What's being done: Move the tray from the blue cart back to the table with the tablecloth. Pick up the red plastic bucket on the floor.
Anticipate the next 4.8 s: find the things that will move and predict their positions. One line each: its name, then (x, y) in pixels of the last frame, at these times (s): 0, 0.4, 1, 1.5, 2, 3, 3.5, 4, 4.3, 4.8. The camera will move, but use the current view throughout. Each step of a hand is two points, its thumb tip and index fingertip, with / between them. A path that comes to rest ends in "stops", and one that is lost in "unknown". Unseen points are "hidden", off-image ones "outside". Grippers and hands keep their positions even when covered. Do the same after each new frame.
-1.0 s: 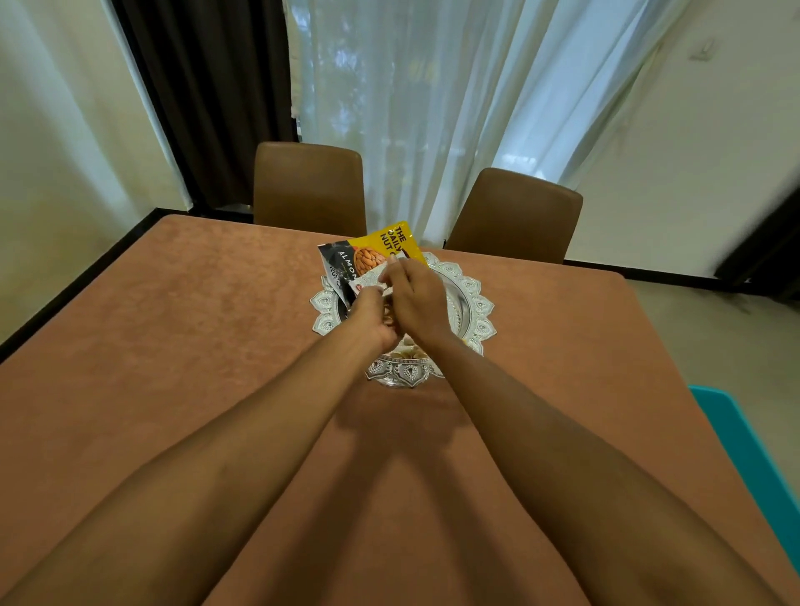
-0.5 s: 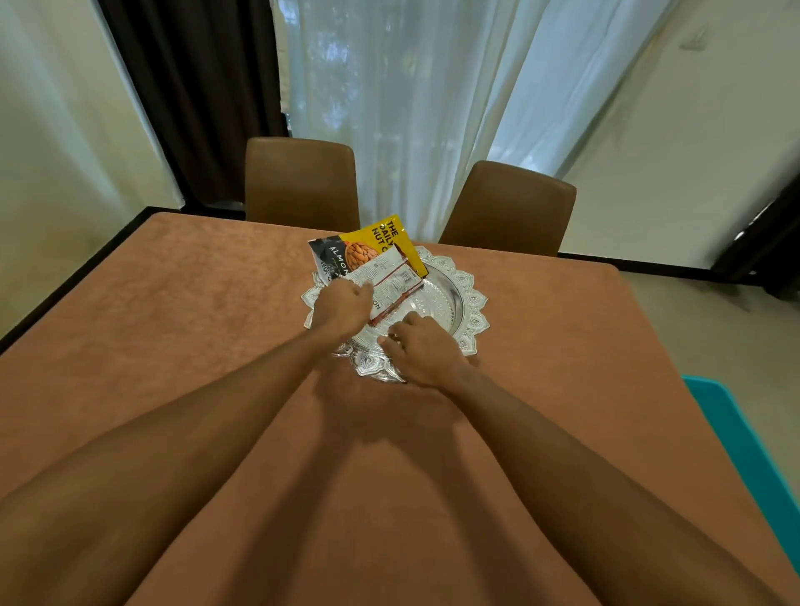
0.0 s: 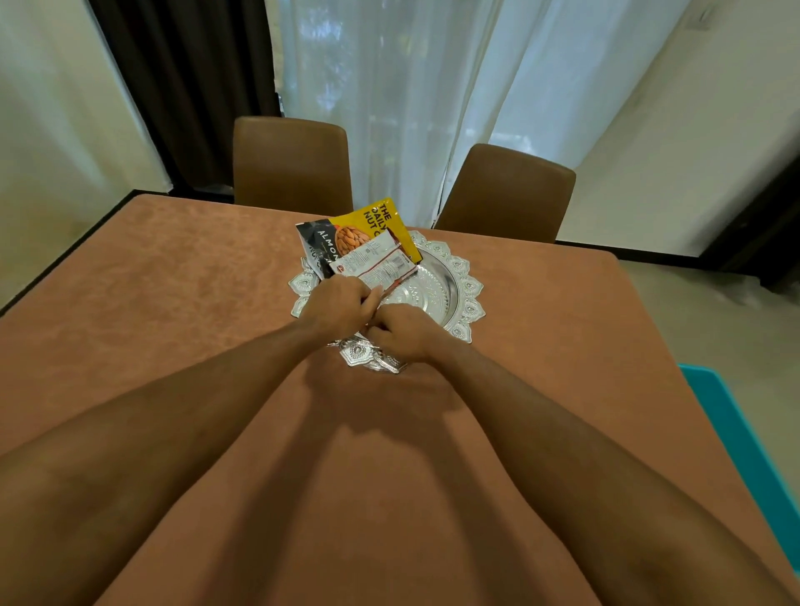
left hand: (378, 284)/(358, 316) (378, 284)/(353, 313) (379, 289)/(354, 315) (388, 290)/(356, 311) (402, 323)/(366, 332) outside outside outside outside outside
right hand: (370, 329)/(385, 343) (376, 333)/(380, 335) (373, 325)/(400, 344) (442, 251)/(448, 276) (417, 309)/(442, 328) outside outside outside outside outside

